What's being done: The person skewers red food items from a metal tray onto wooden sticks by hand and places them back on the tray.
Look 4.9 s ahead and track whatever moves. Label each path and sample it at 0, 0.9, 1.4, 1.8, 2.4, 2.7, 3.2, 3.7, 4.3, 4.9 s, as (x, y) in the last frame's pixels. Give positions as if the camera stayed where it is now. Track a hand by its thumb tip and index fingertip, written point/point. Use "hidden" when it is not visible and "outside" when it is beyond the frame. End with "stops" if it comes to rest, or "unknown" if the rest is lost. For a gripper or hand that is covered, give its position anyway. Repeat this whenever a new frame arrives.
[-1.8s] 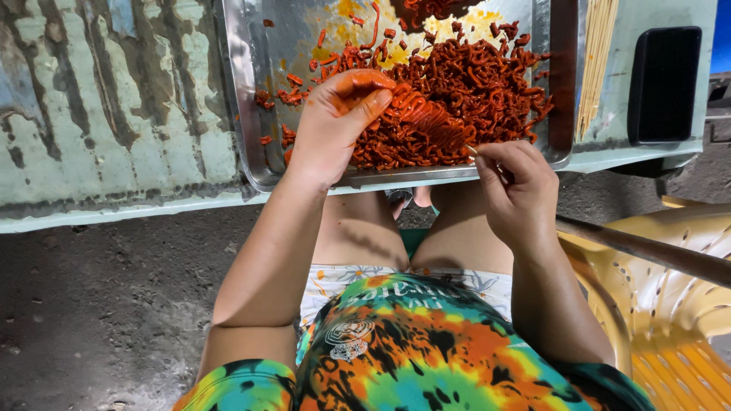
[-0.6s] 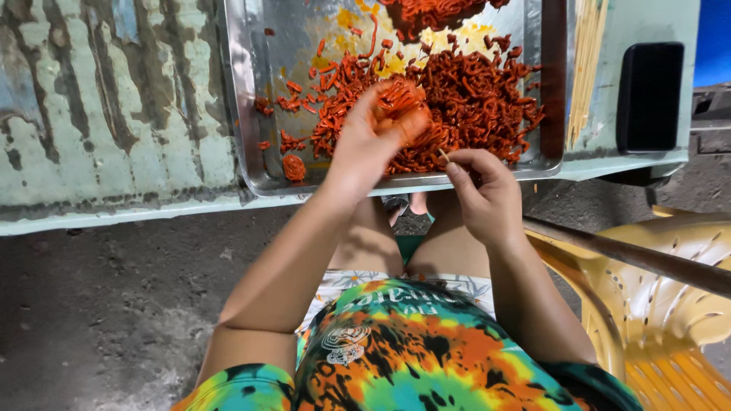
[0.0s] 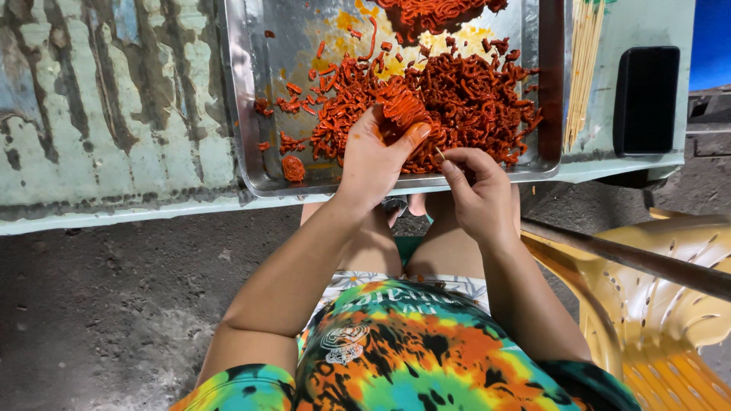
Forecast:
wooden skewer fully loaded with red food: (407, 111) (420, 96) outside outside outside stops
thin wooden skewer: hidden hidden hidden hidden hidden hidden hidden (590, 144) (547, 131) (489, 113)
left hand: (424, 128)/(416, 112) (427, 124)/(421, 95) outside unknown
right hand: (439, 157)/(438, 148) (438, 155)/(426, 151) (502, 177)/(501, 156) (535, 172)/(537, 155) (561, 181)/(555, 177) (598, 161)/(589, 157) (563, 134)/(576, 116) (590, 184)/(602, 161) (547, 196)/(528, 199) (490, 166)/(477, 161)

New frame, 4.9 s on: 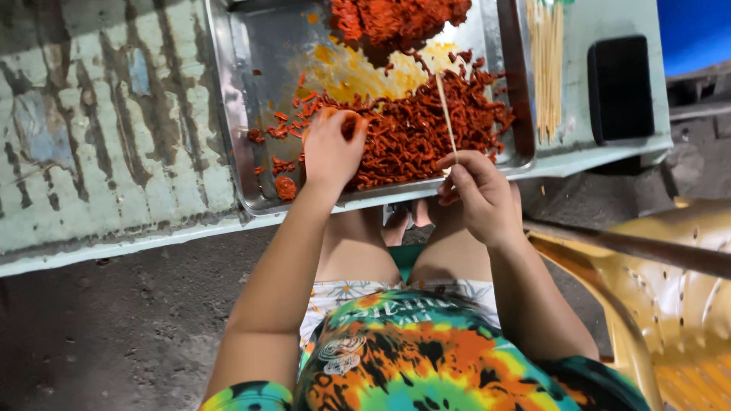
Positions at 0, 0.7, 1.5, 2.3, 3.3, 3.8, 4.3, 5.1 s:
thin wooden skewer: (447, 118) (457, 131) (405, 140) (394, 137) (393, 138) (406, 125) (404, 126) (398, 134)
red marinated food strip: (348, 123) (359, 103) (351, 113) (353, 120) (356, 124) (374, 111) (373, 107) (359, 112)
left hand: (361, 126)/(355, 124) (353, 96)/(354, 91) (339, 114)/(344, 103) (349, 124)/(342, 102) (351, 127)/(350, 117) (361, 137)/(359, 109) (364, 124)/(369, 100) (338, 108)/(338, 95)
right hand: (455, 167)/(443, 164) (467, 174)/(456, 168) (449, 169)/(442, 152) (446, 165)/(434, 148) (441, 163)/(432, 148) (445, 153)/(437, 137) (446, 153)/(439, 138) (442, 162)/(436, 148)

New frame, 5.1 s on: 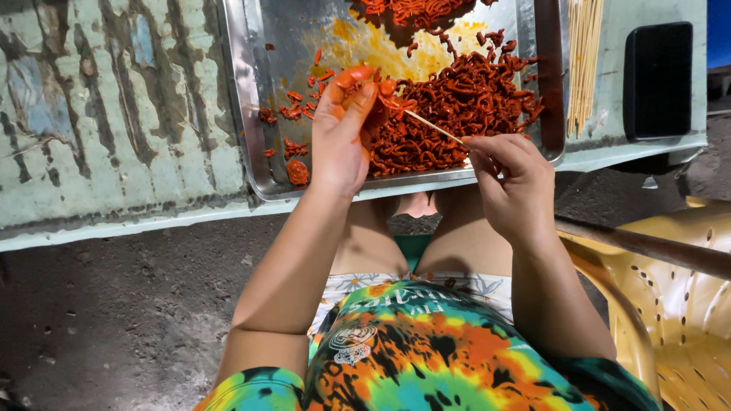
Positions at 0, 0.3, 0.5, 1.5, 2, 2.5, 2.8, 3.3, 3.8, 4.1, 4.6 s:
thin wooden skewer: (429, 123) (432, 123) (433, 122) (423, 127) (411, 137) (527, 94) (544, 98) (505, 96) (471, 113) (472, 118) (461, 123)
red marinated food strip: (389, 98) (396, 105) (396, 105) (393, 107) (419, 144) (533, 113) (549, 115) (514, 113) (483, 128) (484, 133) (474, 138)
left hand: (367, 93)/(368, 79) (379, 105)/(376, 91) (379, 108)/(377, 93) (389, 110)/(389, 98) (421, 146)/(423, 137) (480, 121)/(469, 70) (504, 102)/(506, 85) (389, 148)/(417, 126) (376, 143)/(384, 125) (387, 135)/(392, 124) (381, 118)/(374, 96)
right hand: (474, 154)/(470, 139) (476, 151)/(471, 136) (476, 150)/(472, 135) (463, 156)/(462, 143) (449, 168)/(448, 162) (543, 143)/(543, 136) (558, 144)/(556, 137) (528, 142)/(529, 133) (498, 152)/(499, 144) (502, 157)/(502, 150) (494, 164)/(494, 154)

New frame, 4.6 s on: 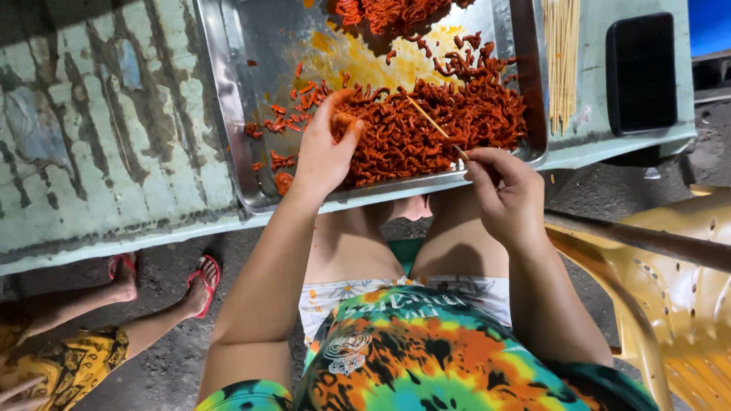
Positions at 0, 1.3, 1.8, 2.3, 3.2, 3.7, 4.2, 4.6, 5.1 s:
thin wooden skewer: (436, 127) (400, 151) (400, 151) (394, 148) (392, 147) (452, 121) (480, 115) (469, 111) (446, 111)
red marinated food strip: (450, 140) (415, 160) (415, 160) (409, 158) (402, 155) (460, 135) (488, 132) (478, 127) (456, 126)
red marinated food strip: (345, 120) (361, 136) (367, 142) (385, 142) (397, 149) (457, 128) (485, 125) (475, 121) (453, 121)
left hand: (359, 125)/(352, 104) (352, 131)/(352, 118) (354, 131)/(359, 127) (384, 144)/(390, 137) (397, 151)/(396, 137) (348, 137)/(315, 110) (424, 97)/(414, 73) (392, 85)/(390, 61) (341, 138)/(342, 121)
right hand: (471, 166)/(471, 156) (447, 181)/(441, 166) (445, 179)/(438, 166) (437, 178)/(430, 165) (421, 177)/(423, 174) (470, 157)/(470, 158) (497, 157)/(494, 158) (488, 151)/(486, 154) (469, 152)/(470, 154)

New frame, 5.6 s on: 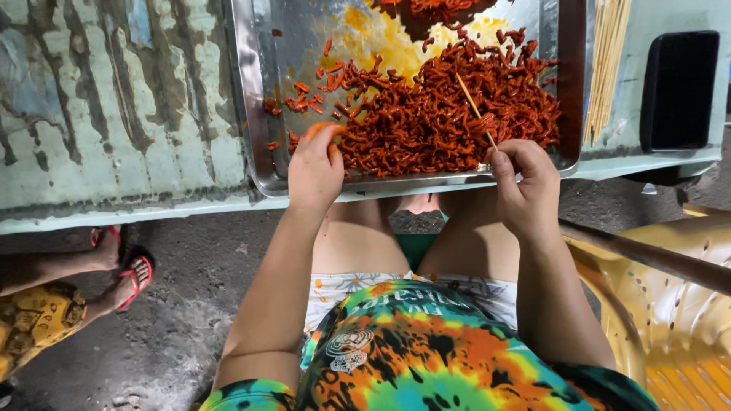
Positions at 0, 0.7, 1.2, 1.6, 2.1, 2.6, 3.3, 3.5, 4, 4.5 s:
thin wooden skewer: (477, 113) (450, 118) (426, 137) (428, 135) (440, 126) (420, 143) (423, 146) (415, 142) (414, 138) (441, 125)
red marinated food strip: (485, 129) (461, 133) (437, 146) (437, 144) (452, 139) (437, 153) (439, 157) (431, 153) (442, 145) (453, 137)
red marinated food strip: (482, 122) (457, 127) (432, 142) (434, 139) (448, 134) (431, 150) (434, 154) (427, 149) (438, 141) (449, 132)
red marinated food strip: hidden hidden hidden (343, 133) (341, 123) (386, 119) (392, 125) (406, 135) (423, 142) (444, 129)
left hand: (334, 146)/(342, 127) (356, 145)/(353, 132) (349, 133)/(347, 123) (348, 132)/(344, 124) (348, 126)/(348, 115) (370, 119)/(376, 110) (384, 127)/(388, 115) (408, 140)/(414, 133) (427, 146)/(417, 131) (350, 126)/(351, 111)
right hand: (496, 152)/(496, 153) (474, 156)/(477, 155) (452, 167)/(449, 162) (455, 167)/(452, 158) (470, 168)/(470, 156) (464, 180)/(459, 161) (466, 181)/(460, 163) (463, 180)/(456, 162) (453, 174)/(451, 159) (472, 159)/(472, 151)

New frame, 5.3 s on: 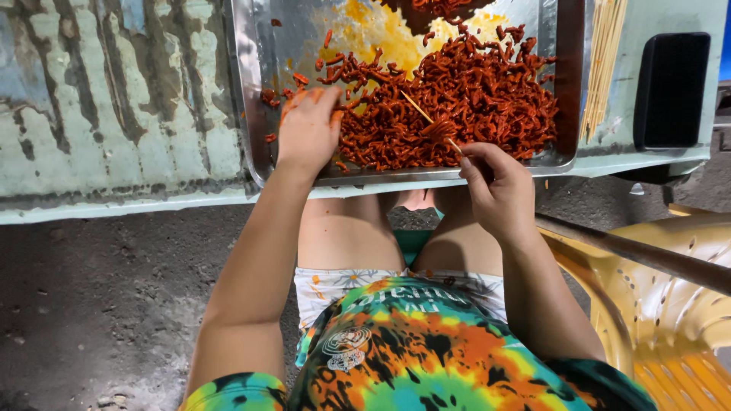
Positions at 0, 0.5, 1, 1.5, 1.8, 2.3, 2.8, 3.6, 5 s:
thin wooden skewer: (433, 123) (434, 128) (426, 132) (418, 130) (412, 140) (410, 140) (411, 141) (413, 141) (396, 134)
red marinated food strip: (445, 135) (446, 139) (437, 141) (432, 141) (427, 149) (425, 149) (425, 150) (426, 148) (406, 141)
red marinated food strip: (441, 131) (441, 135) (433, 137) (427, 137) (422, 146) (421, 145) (420, 146) (421, 145) (403, 138)
red marinated food strip: (436, 127) (438, 132) (429, 134) (423, 134) (418, 142) (416, 142) (416, 143) (417, 141) (400, 135)
red marinated food strip: hidden (328, 113) (321, 115) (353, 104) (364, 116) (371, 118) (376, 119) (377, 121) (392, 128)
left hand: (336, 113)/(334, 103) (328, 114)/(319, 103) (319, 122)/(320, 113) (344, 106)/(352, 98) (338, 100)/(346, 90) (360, 114)/(357, 91) (366, 115)/(364, 96) (369, 123)/(368, 111) (397, 127)/(392, 120)
right hand: (462, 163)/(462, 151) (466, 166)/(465, 156) (461, 168)/(461, 156) (456, 168)/(454, 157) (457, 175)/(454, 160) (455, 172)/(453, 160) (452, 173)/(449, 161) (455, 174)/(452, 160) (428, 166)/(423, 165)

